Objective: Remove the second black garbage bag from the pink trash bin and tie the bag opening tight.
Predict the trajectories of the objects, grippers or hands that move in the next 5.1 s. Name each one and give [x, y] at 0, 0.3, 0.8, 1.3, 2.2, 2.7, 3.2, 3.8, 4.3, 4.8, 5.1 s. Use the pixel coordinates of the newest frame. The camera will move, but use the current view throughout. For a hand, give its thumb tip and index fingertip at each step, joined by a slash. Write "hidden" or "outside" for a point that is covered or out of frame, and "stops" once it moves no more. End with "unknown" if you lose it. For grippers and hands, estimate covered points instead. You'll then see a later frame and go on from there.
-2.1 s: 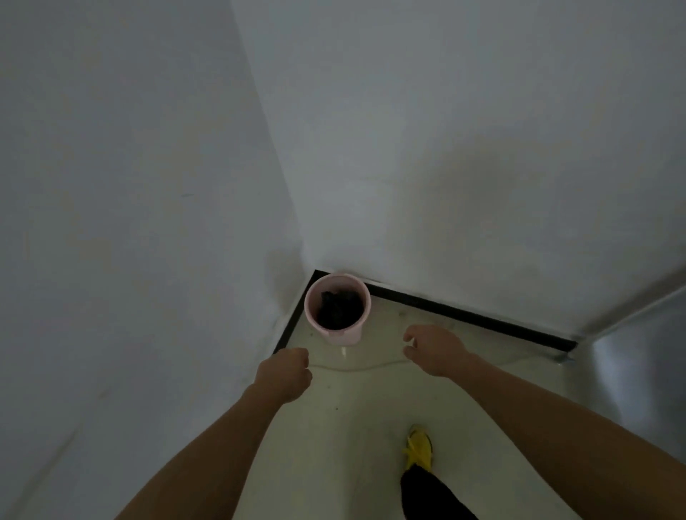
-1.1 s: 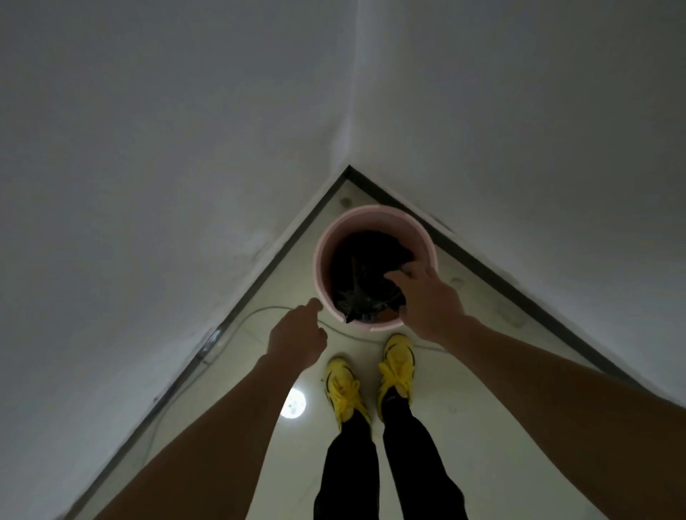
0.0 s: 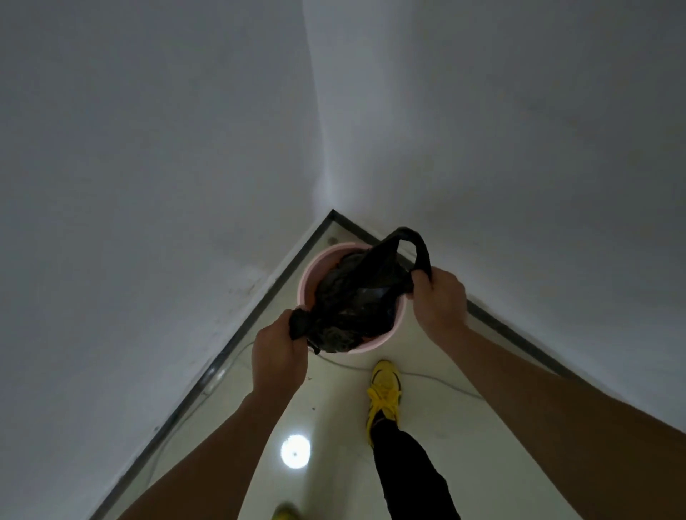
black garbage bag: [356, 299] [346, 340] [328, 479] [348, 434] [337, 406] [347, 405] [362, 397] [349, 405] [348, 406] [346, 410] [336, 411]
left hand: [296, 331]/[305, 326] [237, 398]/[257, 393] [181, 476]/[203, 480] [278, 411]/[294, 410] [284, 444]/[284, 406] [329, 454]/[318, 385] [325, 394]/[330, 405] [340, 397]/[335, 403] [349, 415]/[348, 417] [325, 405]/[326, 418] [332, 410]/[329, 419]
right hand: [419, 271]/[415, 291] [451, 351]/[433, 366] [467, 491]/[443, 495] [409, 425]/[415, 418] [385, 385]/[383, 381] [381, 386]/[383, 381] [405, 379]/[396, 383] [369, 405]/[369, 400] [379, 382]/[376, 391] [367, 397]/[367, 408] [362, 404]/[363, 404]

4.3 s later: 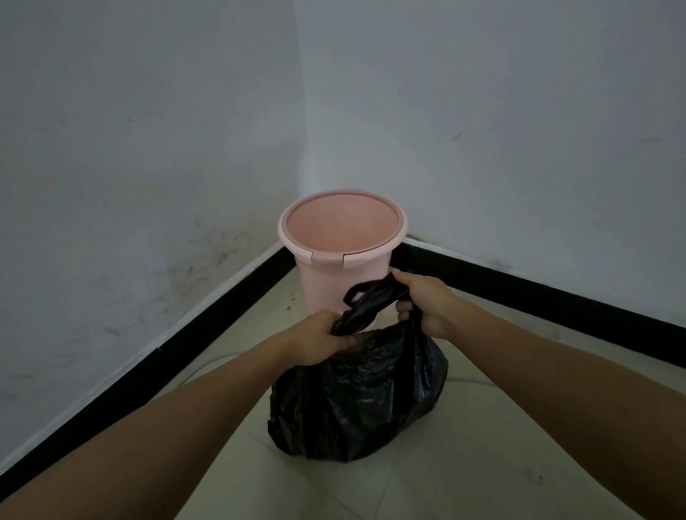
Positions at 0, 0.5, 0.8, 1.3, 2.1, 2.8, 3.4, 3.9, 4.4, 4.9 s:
black garbage bag: [357, 391] [351, 387] [335, 395] [335, 411] [328, 405] [348, 392] [349, 414] [351, 421] [332, 417] [325, 445]
left hand: [356, 338]/[355, 346] [316, 327]/[317, 329] [327, 324]/[322, 328] [329, 333]/[337, 345] [286, 318]/[284, 331] [289, 313]/[283, 322] [311, 374]/[291, 382] [299, 373]/[304, 378] [274, 349]/[280, 354] [305, 309]/[303, 311]
right hand: [392, 273]/[391, 285] [378, 270]/[380, 291] [372, 294]/[375, 311] [361, 299]/[362, 311] [398, 298]/[397, 310] [459, 304]/[467, 305] [396, 339]/[414, 360] [367, 349]/[371, 361] [341, 328]/[333, 337] [309, 385]/[336, 371]

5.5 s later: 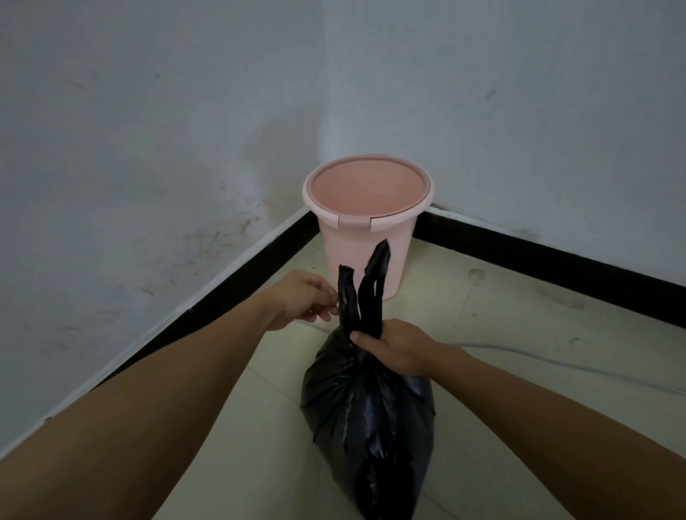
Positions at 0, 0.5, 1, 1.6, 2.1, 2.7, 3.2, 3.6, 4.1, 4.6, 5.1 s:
black garbage bag: [372, 423] [368, 425] [355, 376] [337, 363] [381, 370] [365, 393] [369, 399] [364, 393] [358, 387] [336, 327] hidden
left hand: [330, 303]/[334, 303] [334, 291]/[338, 284] [363, 354]/[363, 319] [331, 325]/[334, 325] [372, 327]/[372, 326] [353, 368]/[338, 364] [374, 325]/[380, 329] [347, 321]/[349, 326] [327, 327]/[338, 325] [255, 347]/[254, 354] unknown
right hand: [350, 331]/[364, 338] [350, 338]/[358, 341] [395, 292]/[386, 307] [386, 327]/[389, 318] [425, 278]/[435, 276] [413, 308]/[413, 314] [427, 317]/[421, 324] [429, 323]/[425, 328] [404, 257]/[403, 266] [366, 277]/[365, 282] unknown

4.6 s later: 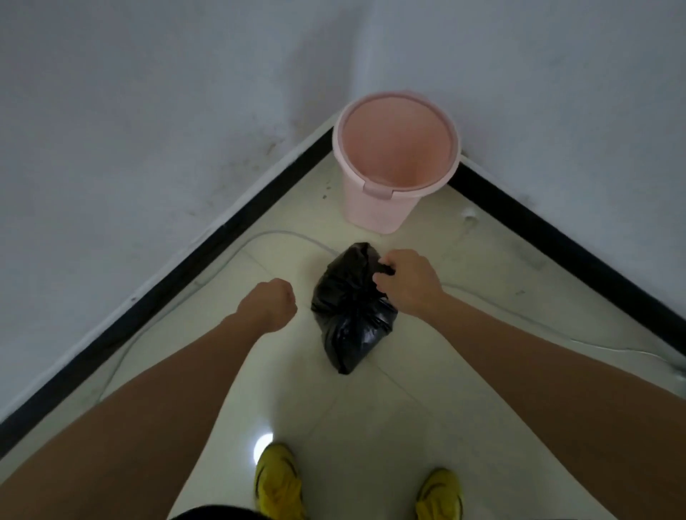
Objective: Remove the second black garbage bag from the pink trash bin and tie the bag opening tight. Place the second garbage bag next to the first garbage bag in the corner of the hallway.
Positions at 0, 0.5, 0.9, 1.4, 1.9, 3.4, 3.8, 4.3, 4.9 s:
black garbage bag: [352, 308] [406, 352] hidden hidden hidden hidden hidden hidden hidden
left hand: [291, 302]/[289, 302] outside unknown
right hand: [379, 275]/[377, 276] [478, 199]/[435, 194] unknown

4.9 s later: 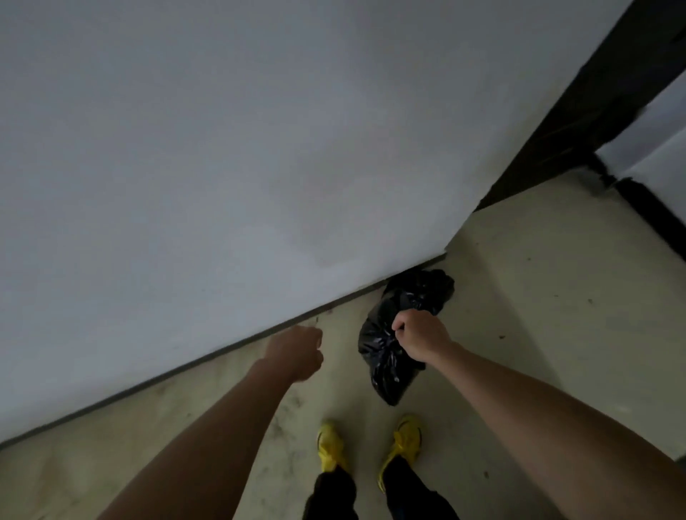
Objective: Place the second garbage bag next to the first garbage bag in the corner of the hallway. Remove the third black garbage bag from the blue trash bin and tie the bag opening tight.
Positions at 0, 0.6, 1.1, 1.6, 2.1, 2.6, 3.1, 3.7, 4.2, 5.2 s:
black garbage bag: [388, 348] [355, 311] [352, 315] hidden hidden hidden hidden hidden hidden hidden
left hand: [320, 348]/[319, 343] [314, 338]/[314, 336] [310, 345]/[309, 342] [222, 515]/[222, 505] outside unknown
right hand: [399, 329]/[394, 328] [373, 305]/[369, 302] [371, 323]/[372, 320] [302, 402]/[302, 408] outside unknown

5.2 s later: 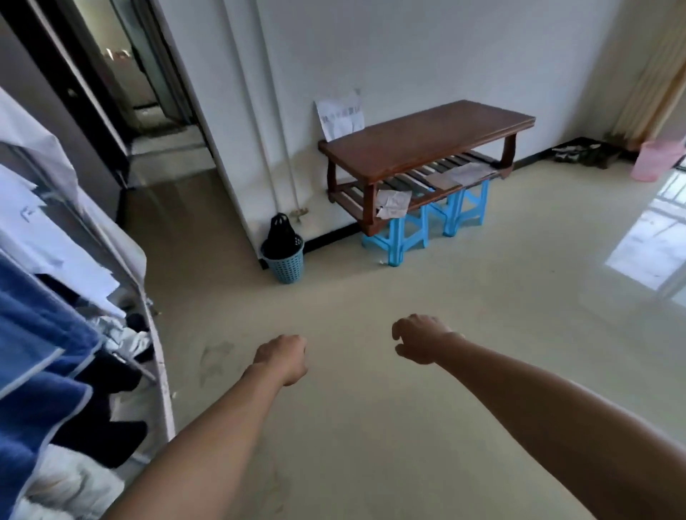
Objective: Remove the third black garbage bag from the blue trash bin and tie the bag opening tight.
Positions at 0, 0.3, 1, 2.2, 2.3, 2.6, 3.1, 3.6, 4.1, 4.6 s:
black garbage bag: [281, 240] [281, 240] [281, 240] [275, 233] [279, 234] [272, 227] [268, 201] [285, 220] [302, 255] [305, 270]
left hand: [300, 355]/[301, 358] [283, 287]/[283, 291] [256, 200]/[256, 205] [280, 236]/[276, 233] [284, 239]/[282, 241] [271, 232]/[271, 237] [256, 216]/[257, 218] [264, 221]/[268, 221] [277, 245]/[285, 246] [285, 245]/[283, 248]
right hand: [399, 345]/[395, 336] [358, 255]/[357, 254] [301, 186]/[301, 188] [284, 219]/[285, 221] [288, 219]/[289, 221] [282, 209]/[284, 213] [284, 179]/[284, 185] [306, 195]/[304, 196] [315, 236]/[323, 234] [304, 251]/[308, 246]

